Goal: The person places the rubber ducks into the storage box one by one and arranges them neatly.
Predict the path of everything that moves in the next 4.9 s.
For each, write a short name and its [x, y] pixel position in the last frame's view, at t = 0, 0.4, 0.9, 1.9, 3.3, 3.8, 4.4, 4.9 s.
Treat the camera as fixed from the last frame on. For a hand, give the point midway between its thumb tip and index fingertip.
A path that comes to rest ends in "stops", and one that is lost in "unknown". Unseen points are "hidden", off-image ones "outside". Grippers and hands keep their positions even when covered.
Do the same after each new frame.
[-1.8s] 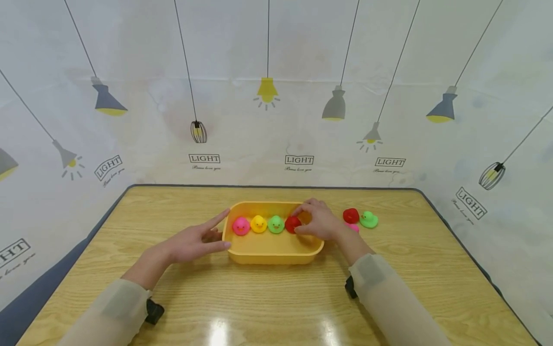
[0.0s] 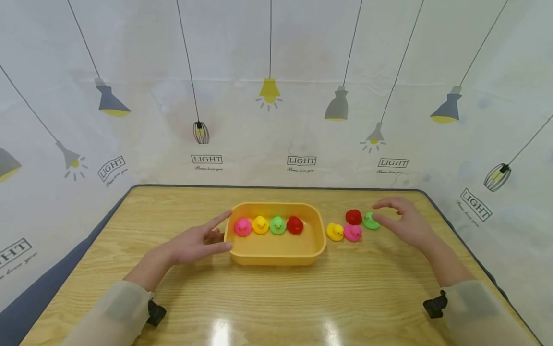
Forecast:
green rubber duck: [371, 221] [371, 221] [371, 221] [373, 224] [359, 207] [318, 213] [276, 223] [248, 230]
right hand: [367, 210] [377, 212] [371, 212] [369, 218] [355, 207] [317, 214] [278, 223] [250, 229]

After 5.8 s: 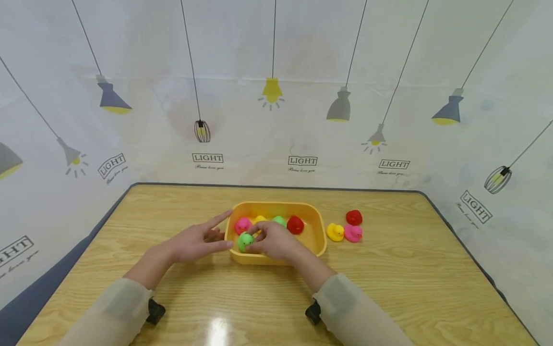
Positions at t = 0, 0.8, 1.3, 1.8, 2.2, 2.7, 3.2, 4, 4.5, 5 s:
right hand: [248, 240] [249, 241] [249, 241] [250, 233] [267, 224] [326, 223] [361, 227] [352, 225] [352, 228] [353, 234]

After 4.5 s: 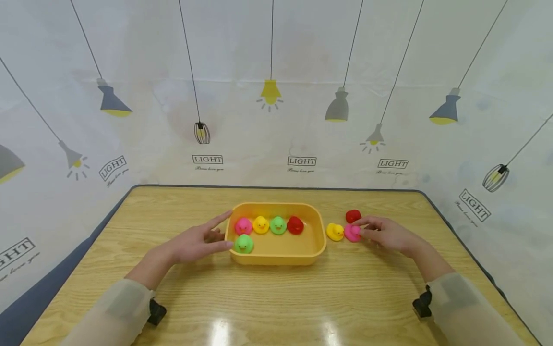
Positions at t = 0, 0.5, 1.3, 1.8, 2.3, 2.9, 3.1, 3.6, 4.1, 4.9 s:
pink rubber duck: [353, 233] [353, 236] [355, 236] [350, 222] [326, 221] [295, 224] [286, 225] [267, 231] [265, 233] [266, 245]
right hand: [351, 228] [353, 234] [352, 233] [348, 222] [326, 221] [296, 223] [287, 225] [270, 230] [267, 231] [267, 242]

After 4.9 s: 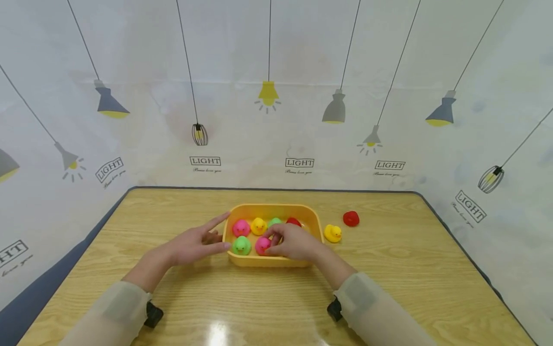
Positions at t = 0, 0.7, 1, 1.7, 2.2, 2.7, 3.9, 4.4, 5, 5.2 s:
right hand: [265, 243] [266, 242] [265, 242] [265, 241] [268, 227] [292, 211] [358, 214] [352, 212] [349, 215] [347, 215]

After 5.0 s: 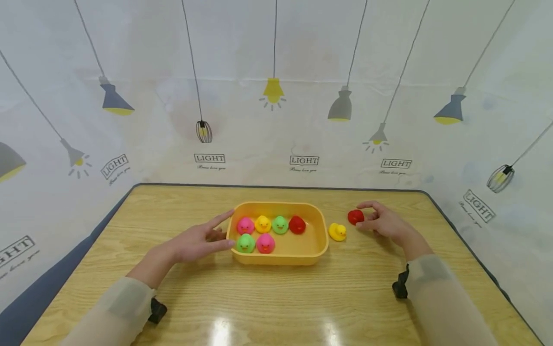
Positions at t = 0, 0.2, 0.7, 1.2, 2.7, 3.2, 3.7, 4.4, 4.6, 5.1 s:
red rubber duck: [356, 217] [356, 217] [356, 217] [355, 217] [354, 212] [342, 211] [322, 213] [303, 223] [297, 225] [290, 229]
right hand: [353, 213] [352, 214] [351, 214] [351, 214] [350, 210] [339, 210] [323, 213] [304, 221] [299, 224] [291, 227]

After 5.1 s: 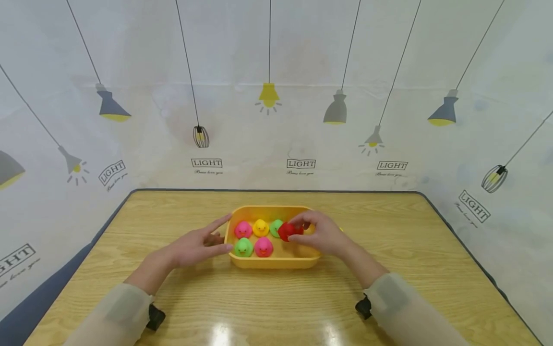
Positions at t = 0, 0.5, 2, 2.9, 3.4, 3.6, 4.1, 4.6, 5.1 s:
red rubber duck: [288, 232] [286, 238] [282, 247] stops
right hand: [289, 230] [287, 237] [286, 244] [286, 245] [285, 242] [286, 237] [310, 222] [342, 227] [348, 227]

